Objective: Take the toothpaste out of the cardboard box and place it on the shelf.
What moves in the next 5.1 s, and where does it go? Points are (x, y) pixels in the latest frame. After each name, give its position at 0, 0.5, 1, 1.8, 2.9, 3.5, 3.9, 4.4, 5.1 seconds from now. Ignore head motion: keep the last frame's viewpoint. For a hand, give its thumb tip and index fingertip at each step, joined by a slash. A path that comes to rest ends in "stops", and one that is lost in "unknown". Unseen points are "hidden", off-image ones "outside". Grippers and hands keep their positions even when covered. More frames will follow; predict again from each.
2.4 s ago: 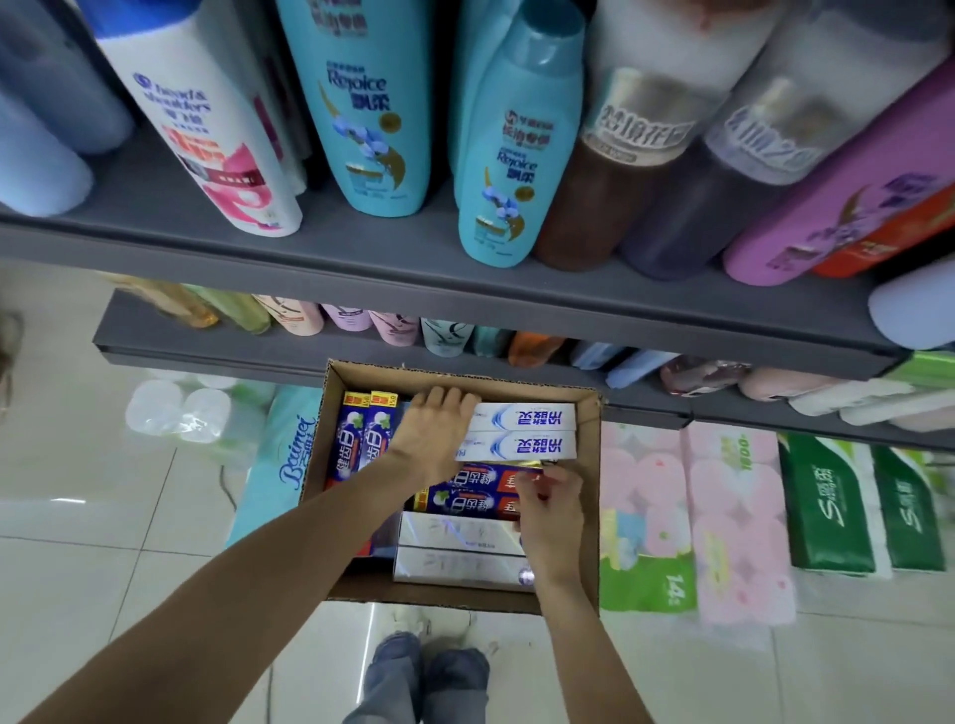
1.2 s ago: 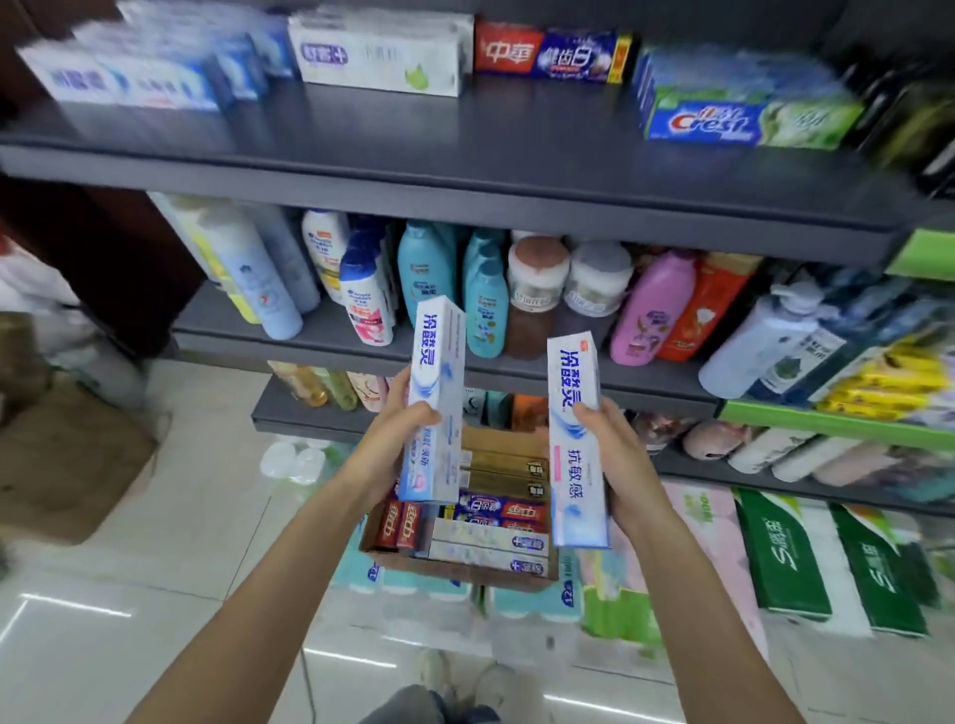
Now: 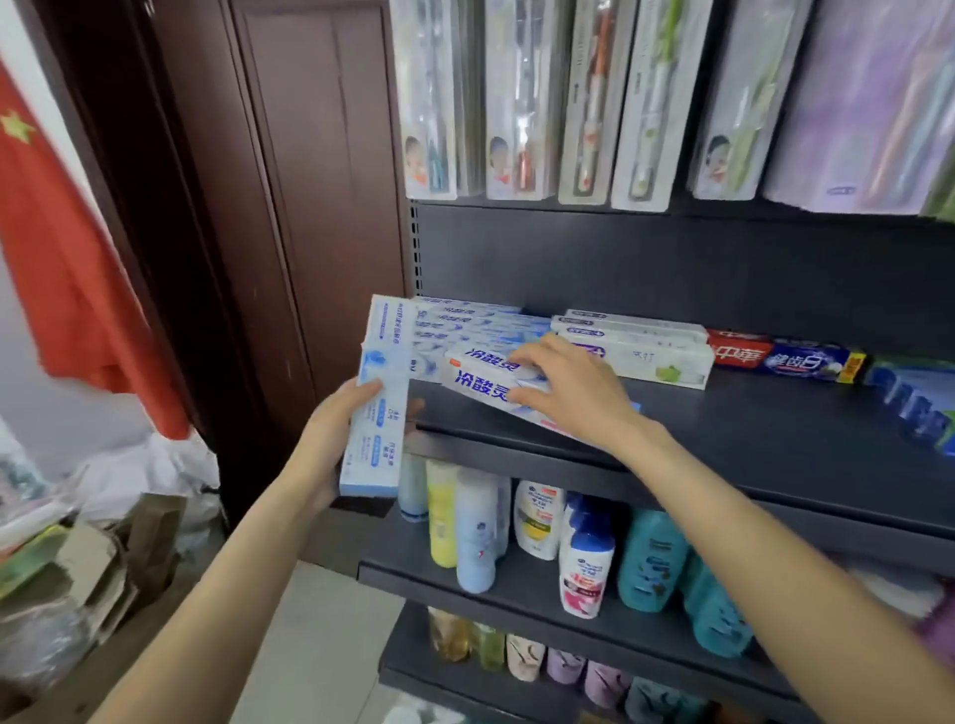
blue and white Lengsuanling toothpaste box: (379, 396) (342, 347) (406, 361) (417, 390) stops
blue and white Lengsuanling toothpaste box: (530, 394) (416, 370) (425, 361) stops
left hand: (383, 389)/(400, 386) (331, 325)/(350, 327) (379, 349)/(317, 338) (413, 413)/(407, 389) outside outside outside outside outside
right hand: (507, 386)/(507, 350) (409, 356)/(411, 347) (460, 375)/(443, 342) (498, 430)/(494, 414) outside outside outside outside outside/(868, 713)

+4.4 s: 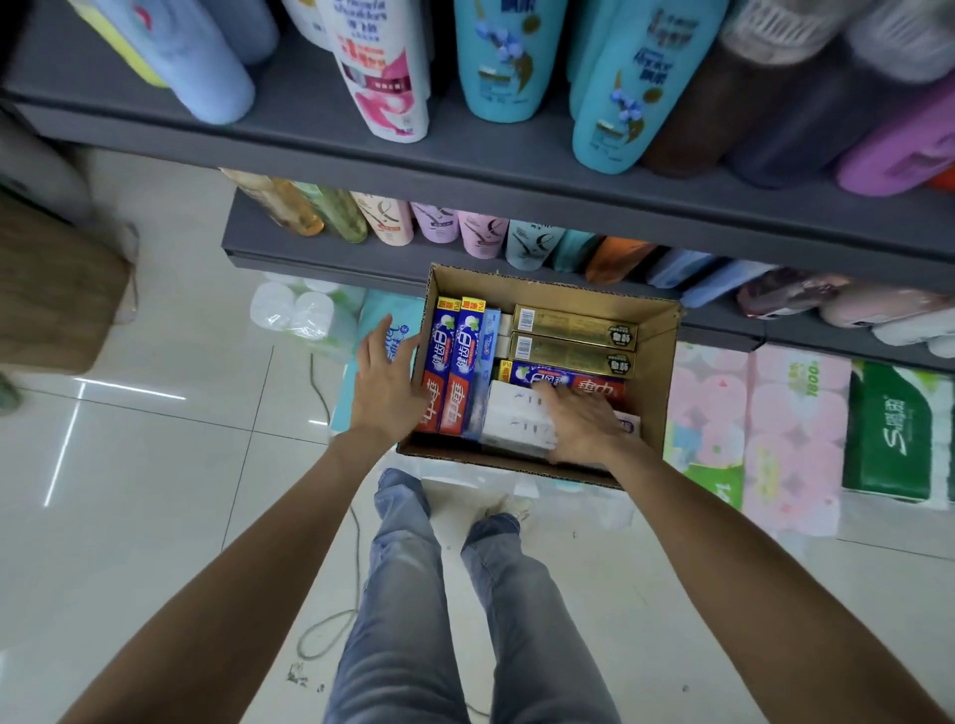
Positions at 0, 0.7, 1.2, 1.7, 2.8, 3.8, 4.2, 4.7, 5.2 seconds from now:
white Saky toothpaste box: (545, 406) (708, 301) (742, 318) hidden hidden hidden hidden hidden hidden
white Saky toothpaste box: (540, 433) (773, 331) (836, 326) hidden hidden hidden hidden hidden hidden
red and blue Zhonghua toothpaste box: (439, 363) (439, 363) (439, 363) (439, 363) (439, 363) (439, 363) (439, 363) (439, 363) (498, 339)
red and blue Zhonghua toothpaste box: (463, 366) (463, 366) (463, 366) (463, 366) (463, 366) (463, 366) (463, 366) (475, 373) (504, 372)
left hand: (435, 377)/(418, 331) (726, 416)/(668, 304) (706, 498)/(696, 230) unknown
right hand: (546, 459)/(532, 388) (778, 310)/(824, 196) (773, 330)/(798, 238) unknown

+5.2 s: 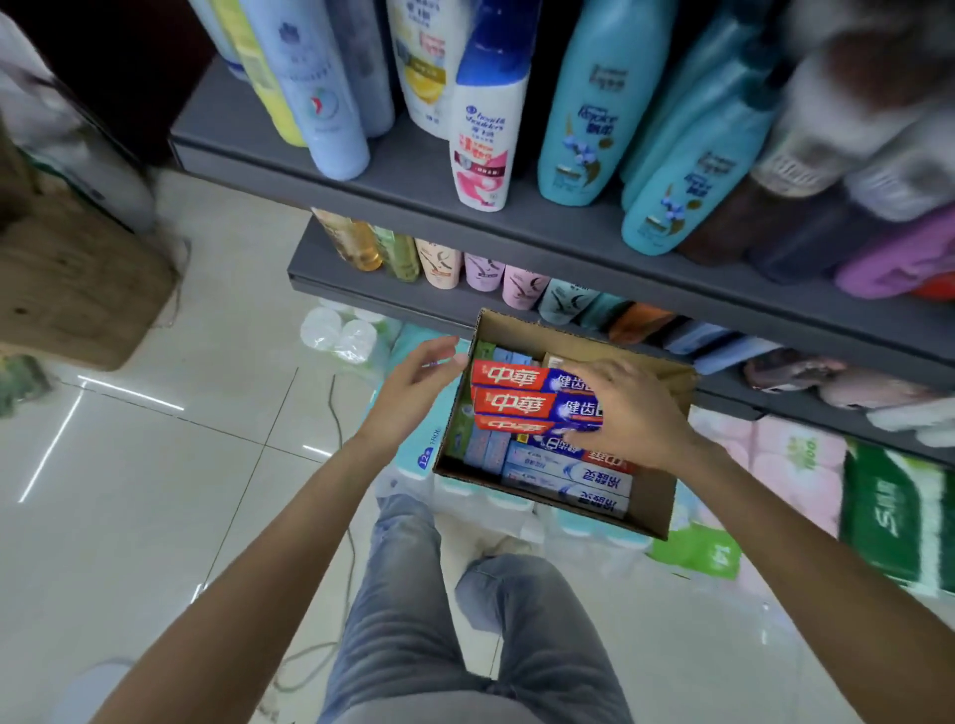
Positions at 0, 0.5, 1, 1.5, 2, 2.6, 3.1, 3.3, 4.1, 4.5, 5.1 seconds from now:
red and blue Zhonghua toothpaste box: (545, 379) (596, 377) (659, 255) hidden outside hidden outside outside stops
red and blue Zhonghua toothpaste box: (545, 409) (648, 379) (898, 303) hidden outside outside stops
left hand: (464, 354)/(463, 341) (587, 309)/(545, 239) (623, 193)/(591, 148) unknown
right hand: (559, 437)/(558, 361) (645, 398)/(648, 359) (929, 338)/(942, 254) unknown

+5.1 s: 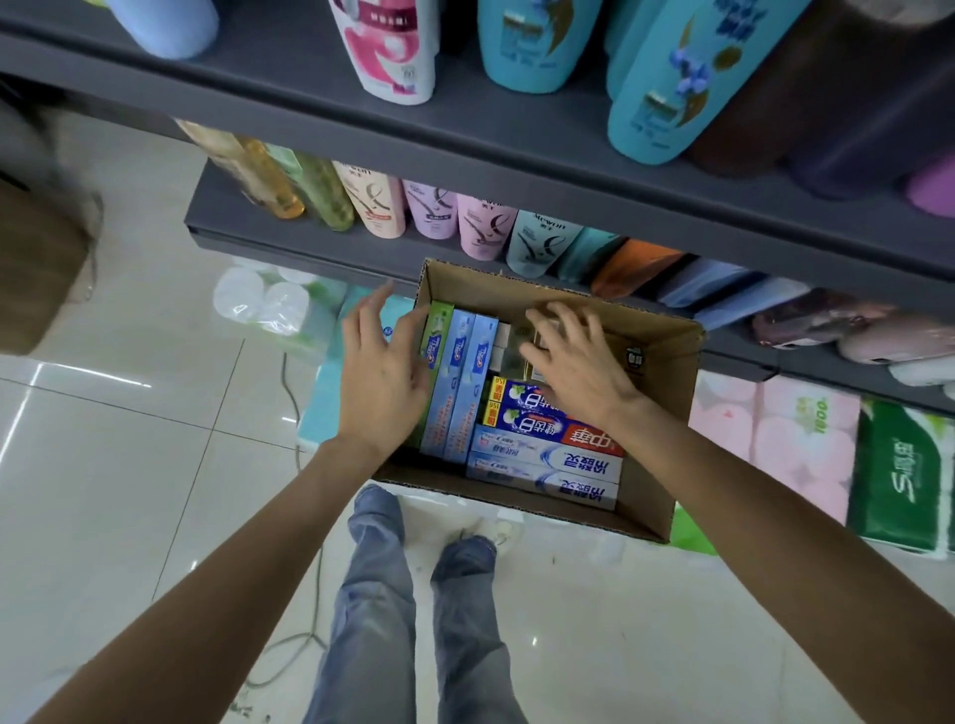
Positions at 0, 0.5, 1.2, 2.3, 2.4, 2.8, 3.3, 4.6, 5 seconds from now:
gold toothpaste box: (575, 373) (625, 389) (770, 590) hidden hidden hidden hidden hidden hidden
gold toothpaste box: (585, 346) (642, 367) (739, 489) hidden hidden hidden hidden hidden hidden
left hand: (413, 358)/(419, 309) (625, 428)/(587, 290) (916, 622)/(677, 317) unknown
right hand: (555, 386)/(536, 344) (644, 375)/(699, 281) (925, 414)/outside unknown

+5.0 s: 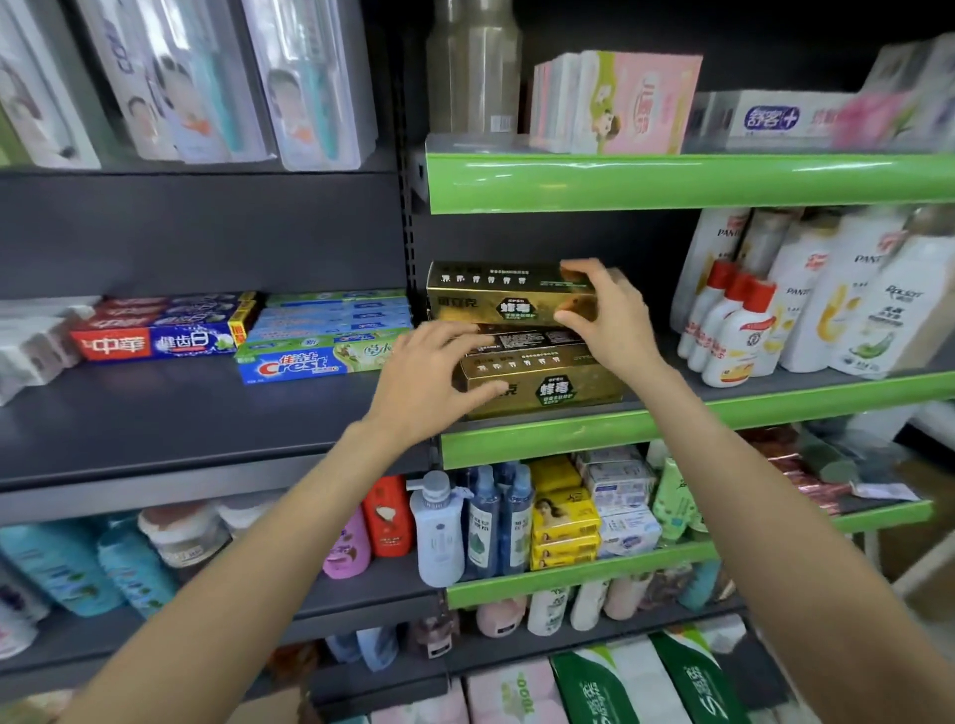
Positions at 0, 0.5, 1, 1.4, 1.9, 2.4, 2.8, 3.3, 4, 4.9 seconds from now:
gold toothpaste box: (512, 294) (500, 287) (490, 274) stops
left hand: (504, 378)/(489, 339) (495, 388)/(489, 347) (476, 398)/(469, 343) (144, 619)/(173, 608) outside outside outside outside outside outside
right hand: (557, 312)/(564, 263) (498, 290)/(481, 249) (469, 301)/(466, 269) (298, 601)/(289, 589) outside outside outside outside/(99, 691) outside outside

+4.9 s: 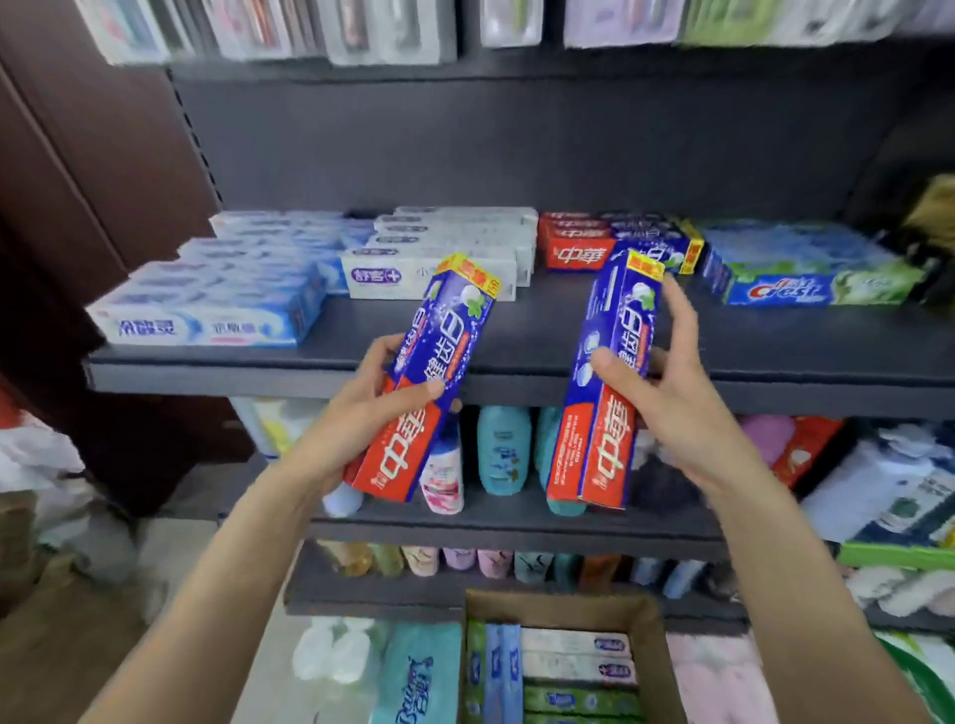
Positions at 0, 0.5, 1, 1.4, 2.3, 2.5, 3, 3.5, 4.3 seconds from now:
red and blue Zhonghua toothpaste box: (606, 378) (606, 284) (618, 253) (613, 226) (613, 226) (613, 226) hidden hidden hidden
red and blue Zhonghua toothpaste box: (424, 378) (475, 295) (466, 287) (477, 299) (618, 281) (629, 278) (629, 278) hidden hidden
left hand: (453, 400)/(431, 352) (494, 295)/(475, 256) (486, 279)/(464, 250) (512, 297)/(485, 263) (491, 268)/(491, 249) (502, 266)/(506, 246) (510, 606)/(508, 601) (451, 691)/(459, 665) (460, 687)/(458, 667)
right hand: (600, 352)/(666, 268) (631, 247)/(616, 253) (626, 262)/(645, 233) (617, 226)/(634, 181) (653, 275)/(659, 231) (649, 277)/(642, 247) (631, 652)/(615, 652) (554, 694)/(513, 684) (511, 667)/(474, 669)

